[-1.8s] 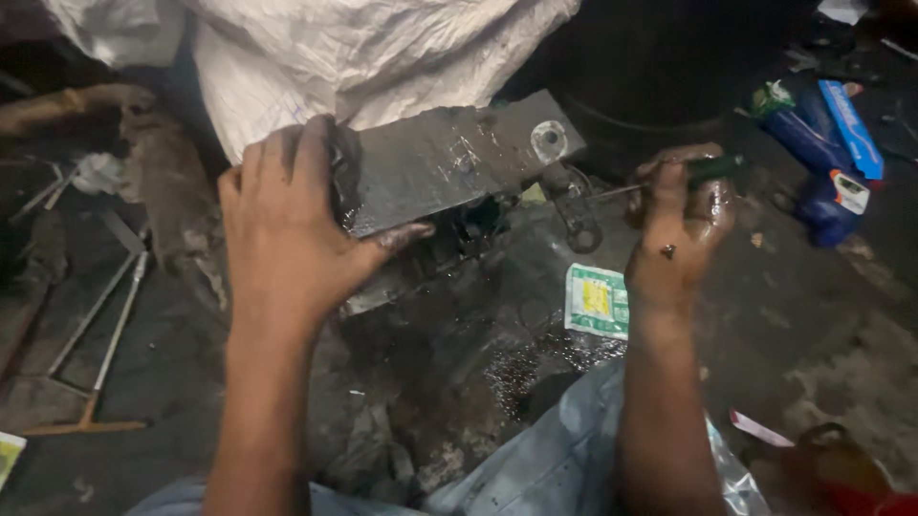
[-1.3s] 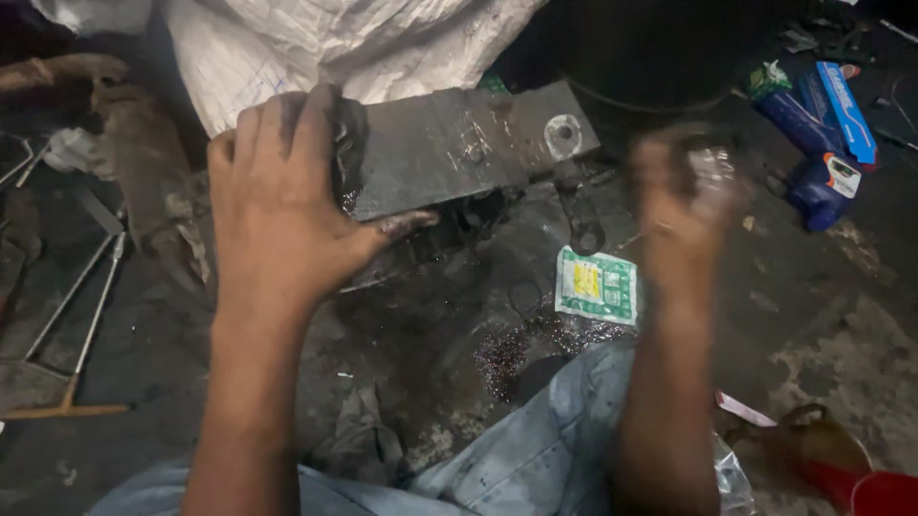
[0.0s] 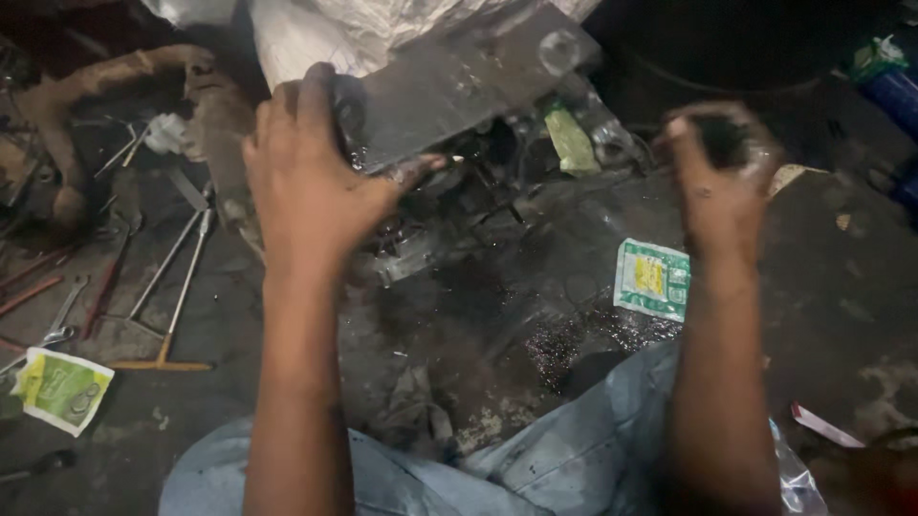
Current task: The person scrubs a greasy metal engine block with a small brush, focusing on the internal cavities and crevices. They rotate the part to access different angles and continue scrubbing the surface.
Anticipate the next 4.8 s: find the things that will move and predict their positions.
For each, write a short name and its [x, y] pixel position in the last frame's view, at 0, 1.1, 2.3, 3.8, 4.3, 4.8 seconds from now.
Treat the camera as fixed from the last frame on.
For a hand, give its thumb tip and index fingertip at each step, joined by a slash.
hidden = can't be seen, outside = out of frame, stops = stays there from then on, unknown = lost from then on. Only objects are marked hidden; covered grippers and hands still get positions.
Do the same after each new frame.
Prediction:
greasy metal engine block: [459, 132] [409, 147] [419, 147] [415, 142] stops
small green-handled tool with metal shaft: [713, 140] [560, 180] [540, 202] [520, 203] [737, 118] [530, 199]
left hand: [437, 163]/[322, 69] [372, 183]/[269, 106] [376, 179]/[282, 84] [371, 167]/[278, 83] [365, 166]/[272, 80] [365, 162]/[277, 85]
right hand: [667, 128]/[677, 120] [548, 178]/[553, 175] [525, 200]/[571, 176] [514, 203]/[514, 202] [709, 128]/[767, 123] [517, 195]/[525, 185]

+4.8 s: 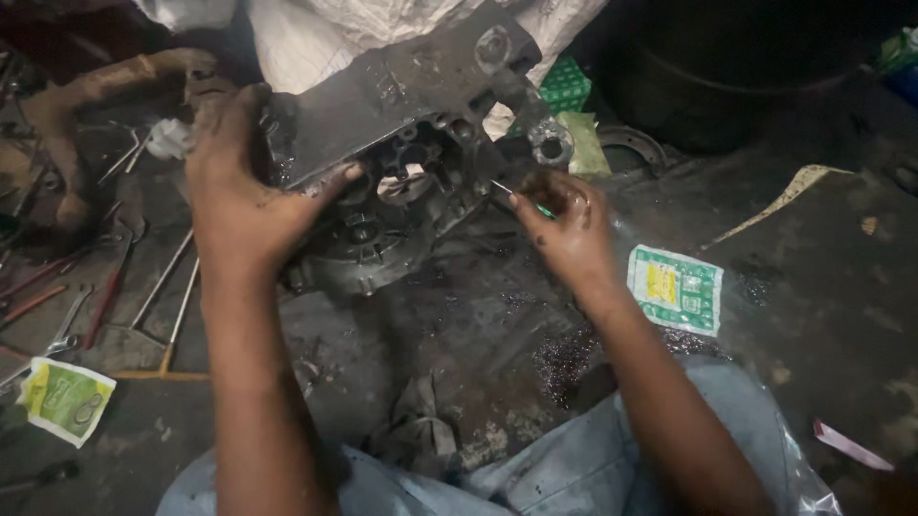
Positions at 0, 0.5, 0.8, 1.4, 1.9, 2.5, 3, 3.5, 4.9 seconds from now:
greasy metal engine block: [404, 148] [402, 145] [398, 153] [397, 137] [393, 134] [387, 136] [383, 142] [390, 138] [390, 154]
small green-handled tool with metal shaft: [531, 204] [515, 214] [522, 206] [537, 191] [504, 215] [490, 229] [591, 173] [510, 210] [512, 219]
left hand: [355, 172]/[264, 99] [356, 175]/[260, 95] [361, 191]/[260, 98] [348, 164]/[255, 85] [343, 163]/[249, 82] [342, 158]/[246, 82] [344, 159]/[253, 73] [345, 162]/[255, 84] [350, 174]/[250, 95]
right hand: [516, 200]/[525, 189] [507, 208]/[510, 182] [828, 142]/[861, 133] [526, 190]/[542, 178] [498, 210]/[507, 200] [477, 220]/[485, 209] [577, 165]/[583, 162] [501, 203]/[513, 195] [497, 216]/[518, 196]

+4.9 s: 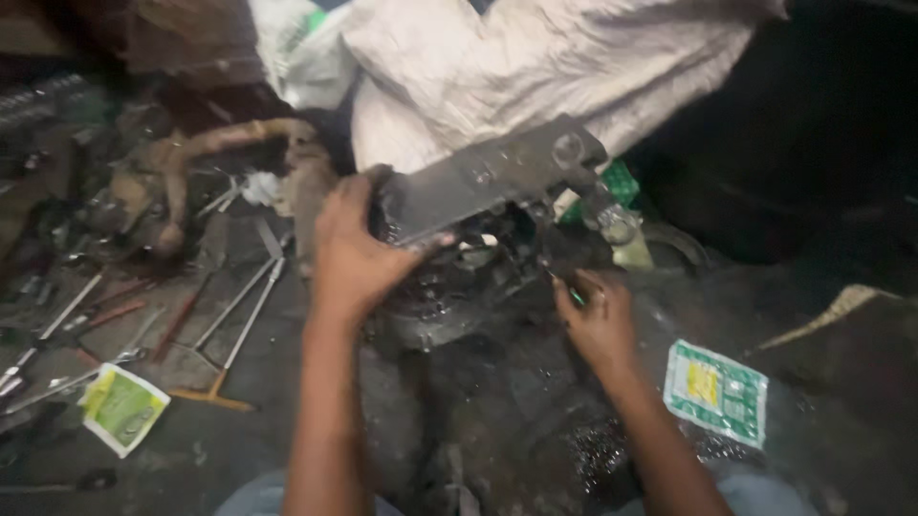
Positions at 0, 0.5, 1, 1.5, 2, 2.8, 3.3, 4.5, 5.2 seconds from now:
small green-handled tool with metal shaft: [571, 292] [575, 295] [573, 290] [577, 289] [576, 288] [576, 295] [582, 288] [629, 262] [634, 214]
left hand: [450, 239]/[385, 171] [456, 249]/[394, 185] [449, 240]/[401, 193] [446, 238]/[405, 200] [443, 242]/[402, 201] [432, 239]/[403, 187] [435, 236]/[395, 185] [447, 244]/[408, 157] [443, 226]/[381, 143]
right hand: [558, 288]/[578, 272] [562, 290]/[575, 276] [563, 286]/[584, 271] [564, 283]/[579, 274] [566, 286]/[579, 275] [563, 287]/[585, 279] [568, 276]/[577, 281] [604, 252]/[631, 203] [601, 209]/[624, 191]

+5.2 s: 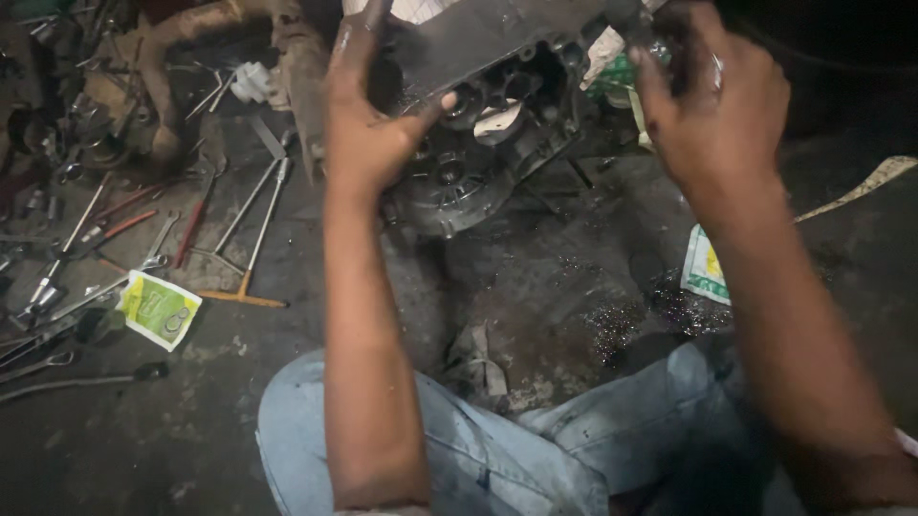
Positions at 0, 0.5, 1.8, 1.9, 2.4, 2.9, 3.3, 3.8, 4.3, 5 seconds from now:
greasy metal engine block: [495, 89] [498, 99] [473, 109] [470, 107] [474, 103] [499, 100] [518, 83] [516, 72] [519, 75] [505, 64]
small green-handled tool with metal shaft: [674, 69] hidden hidden hidden hidden hidden hidden [567, 238] [534, 283] [524, 258]
left hand: [453, 101]/outside [474, 124]/outside [499, 263]/[500, 247] [506, 259]/[503, 234] [498, 189]/[573, 179] [444, 24]/outside [461, 30]/outside [461, 27]/outside [464, 31]/outside [443, 29]/outside
right hand: [637, 66]/[665, 41] [617, 47]/[657, 52] [640, 35]/[649, 43] [636, 31]/[655, 37] [623, 42]/[652, 59] [626, 53]/[656, 61] [678, 139]/[687, 120] [561, 231]/[574, 213] [540, 282]/[537, 267] [472, 262]/[494, 262]

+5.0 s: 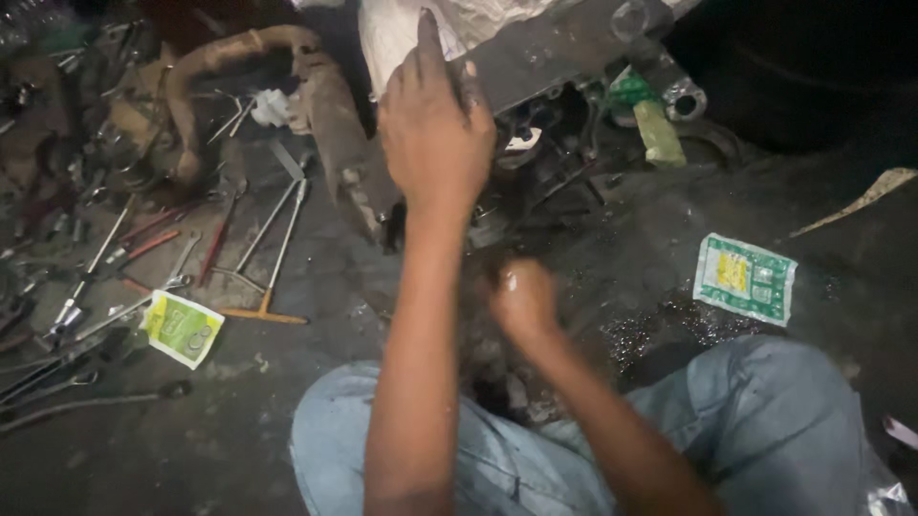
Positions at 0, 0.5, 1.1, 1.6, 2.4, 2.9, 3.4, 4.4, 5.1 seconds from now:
greasy metal engine block: [528, 103] [528, 107] [538, 102] [548, 100] [546, 114] stops
small green-handled tool with metal shaft: [533, 276] [527, 257] [596, 215] [593, 205] [547, 254] [574, 225] [569, 211] [657, 198] [569, 210]
left hand: [469, 71]/[421, 8] [471, 69]/[426, 11] [472, 59]/[426, 3] [474, 67]/[439, 11] [475, 59]/[443, 17] [476, 51]/[436, 13] [476, 51]/[438, 32] [484, 53]/[442, 16] [481, 63]/[444, 24]
right hand: [484, 282]/[506, 281] [512, 254]/[527, 249] [588, 216]/[591, 196] [593, 213]/[591, 194] [545, 256]/[542, 249] [565, 229]/[576, 209] [565, 212]/[572, 205] [641, 198]/[645, 191] [565, 206]/[570, 207]

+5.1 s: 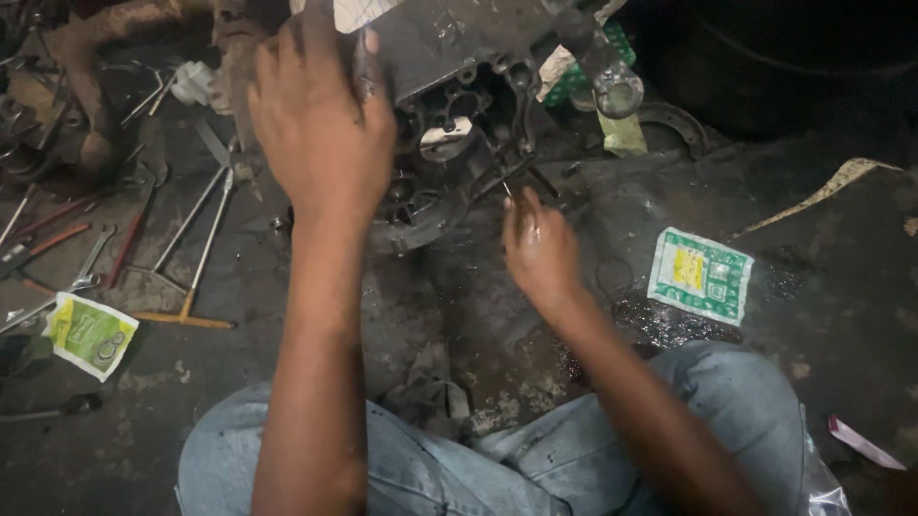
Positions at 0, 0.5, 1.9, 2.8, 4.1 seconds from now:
small green-handled tool with metal shaft: [515, 206] hidden [511, 211] [561, 185] [757, 164]
left hand: [369, 44]/outside [361, 52]/outside [348, 46]/outside [348, 49]/outside [328, 54]/[292, 18]
right hand: [509, 203]/[517, 203] [691, 187]/[700, 196] [535, 191]/[520, 200] [552, 184]/[578, 178] [757, 141]/[730, 151]

